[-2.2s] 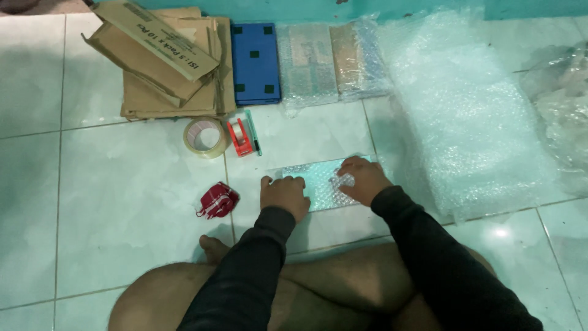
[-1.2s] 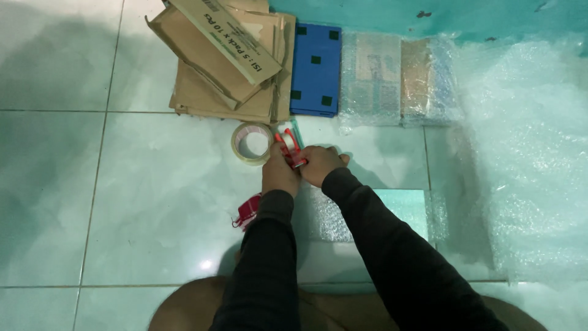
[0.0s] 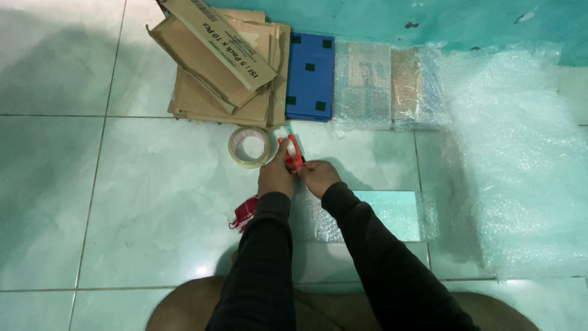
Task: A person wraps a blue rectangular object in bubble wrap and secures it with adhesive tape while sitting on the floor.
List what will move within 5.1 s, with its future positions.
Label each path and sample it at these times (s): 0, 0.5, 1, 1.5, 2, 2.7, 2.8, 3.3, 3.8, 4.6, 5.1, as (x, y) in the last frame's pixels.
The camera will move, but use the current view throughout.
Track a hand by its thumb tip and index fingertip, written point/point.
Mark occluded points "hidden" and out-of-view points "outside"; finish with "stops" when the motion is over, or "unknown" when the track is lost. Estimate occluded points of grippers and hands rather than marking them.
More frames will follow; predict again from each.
bubble-wrapped flat rectangular item: (372, 215) (372, 215) (372, 215) (372, 215) (372, 215) (372, 215) (372, 215) (372, 215) (387, 216) (383, 217) (382, 216)
red tape dispenser: (292, 154) (295, 153) (296, 153) (296, 153) (296, 153) (293, 150) (293, 150) (293, 150) (311, 157) stops
left hand: (296, 174)/(285, 141) (293, 171)/(290, 141) (287, 172)/(295, 144) (290, 172)/(295, 145) (290, 172)/(297, 147) (294, 170)/(306, 164) (294, 169)/(305, 165) (292, 176)/(301, 156) (382, 264)/(377, 231) (434, 258)/(420, 218) (428, 257)/(415, 215)
right hand: (299, 170)/(303, 168) (302, 169)/(309, 173) (307, 171)/(308, 183) (310, 169)/(306, 180) (306, 173)/(307, 179) (306, 169)/(308, 170) (307, 167)/(310, 169) (406, 171)/(410, 170) (439, 184)/(433, 185) (445, 197)/(443, 193) (433, 203)/(430, 202)

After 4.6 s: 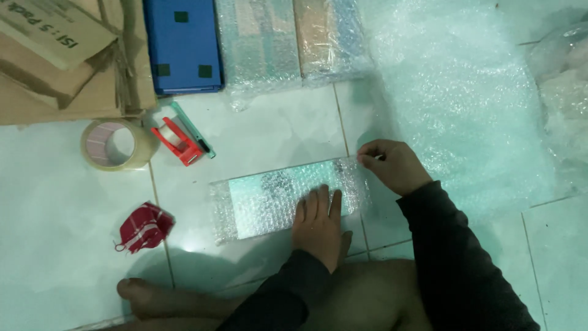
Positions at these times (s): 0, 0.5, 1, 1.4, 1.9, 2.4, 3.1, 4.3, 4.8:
red tape dispenser: (177, 142) (177, 142) (177, 142) (177, 142) (177, 142) (177, 142) (177, 142) (236, 150) (275, 157)
left hand: (351, 233)/(335, 190) (346, 230)/(329, 187) (343, 230)/(334, 185) (350, 235)/(344, 190) (350, 237)/(343, 191) (349, 238)/(343, 191) (287, 201)/(272, 166) (248, 179)/(219, 114) (283, 190)/(259, 117)
right hand: (361, 161)/(361, 155) (347, 171)/(346, 169) (351, 172)/(349, 158) (348, 180)/(343, 162) (348, 176)/(344, 160) (349, 172)/(348, 156) (320, 143)/(324, 128) (257, 160)/(261, 159) (293, 183)/(287, 191)

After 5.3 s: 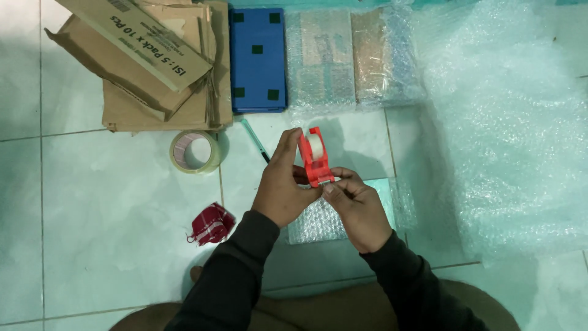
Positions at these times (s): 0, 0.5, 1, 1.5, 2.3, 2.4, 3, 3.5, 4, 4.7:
red tape dispenser: (315, 158) (314, 156) (311, 156) (287, 153) (274, 138) stops
left hand: (321, 184)/(299, 129) (319, 183)/(298, 128) (318, 186)/(294, 133) (298, 176)/(263, 133) (306, 218)/(286, 177) (301, 253)/(279, 212) (317, 267)/(308, 217) (312, 246)/(304, 218) (311, 251)/(299, 217) (307, 248)/(299, 217)
right hand: (324, 186)/(319, 196) (326, 183)/(322, 193) (323, 185)/(322, 193) (328, 182)/(331, 183) (332, 180)/(330, 170) (329, 183)/(326, 175) (321, 190)/(317, 186) (304, 205)/(302, 199) (304, 205)/(304, 186) (302, 206)/(304, 193)

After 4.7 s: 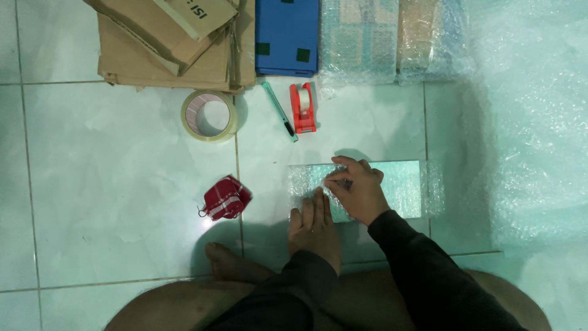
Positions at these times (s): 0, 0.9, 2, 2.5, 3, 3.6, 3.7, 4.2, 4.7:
bubble-wrapped flat rectangular item: (365, 191) (363, 191) (367, 190) (368, 192) (369, 193) (366, 190) (367, 190) (364, 190) (391, 195)
left hand: (327, 229)/(320, 196) (327, 231)/(314, 200) (327, 240)/(310, 206) (323, 231)/(314, 205) (319, 221)/(302, 203) (293, 193)/(273, 175) (295, 195)/(275, 177) (298, 189)/(280, 177) (315, 178)/(311, 186)
right hand: (327, 186)/(329, 170) (326, 188)/(333, 151) (325, 178)/(333, 143) (320, 181)/(329, 145) (319, 183)/(323, 151) (321, 188)/(328, 153) (321, 185)/(327, 152) (329, 184)/(330, 157) (358, 173)/(354, 154)

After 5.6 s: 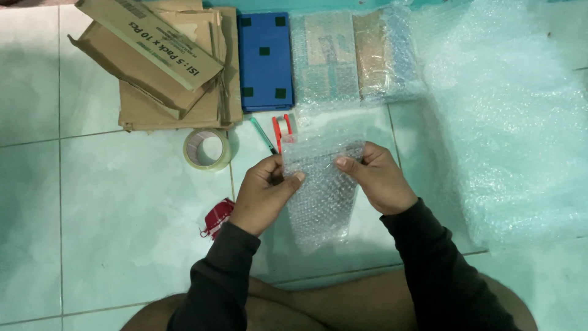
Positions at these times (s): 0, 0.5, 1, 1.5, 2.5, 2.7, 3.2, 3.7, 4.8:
bubble-wrapped flat rectangular item: (322, 191) (320, 195) (322, 196) (321, 198) (321, 220) (322, 222) (321, 225) (322, 222) (318, 215)
left hand: (301, 179)/(299, 166) (306, 171)/(306, 167) (306, 176)/(309, 171) (299, 177)/(305, 171) (301, 182)/(309, 191) (299, 187)/(311, 202) (278, 216)/(299, 225) (279, 227)/(307, 231) (293, 176)/(285, 162)
right hand: (334, 158)/(342, 165) (332, 167)/(337, 183) (339, 169)/(329, 161) (339, 172)/(333, 167) (357, 190)/(356, 185) (363, 196)/(362, 193) (368, 197)/(361, 202) (358, 198)/(356, 195) (331, 171)/(328, 152)

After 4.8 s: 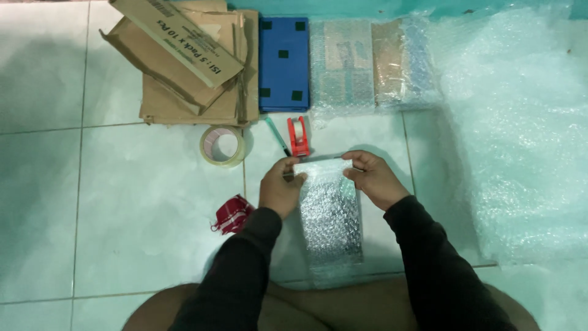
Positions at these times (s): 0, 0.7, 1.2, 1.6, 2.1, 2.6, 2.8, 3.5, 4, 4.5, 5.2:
red tape dispenser: (299, 136) (290, 135) (272, 127) (269, 124) (332, 181) (360, 170) (354, 165) (340, 159) (342, 161) (281, 163) (268, 181)
left hand: (306, 176)/(298, 163) (293, 169)/(293, 161) (282, 161)/(271, 145) (281, 159)/(260, 137) (339, 206)/(320, 144) (342, 195)/(342, 148) (343, 195)/(335, 139) (328, 190)/(323, 129) (347, 185)/(324, 132) (297, 173)/(270, 140) (316, 183)/(295, 160)
right hand: (344, 173)/(342, 155) (294, 149)/(314, 149) (292, 138)/(305, 135) (291, 134)/(302, 126) (333, 215)/(358, 183) (361, 186)/(352, 188) (357, 189)/(349, 198) (349, 195)/(349, 208) (346, 194)/(352, 206) (370, 180)/(383, 168) (343, 162)/(362, 121)

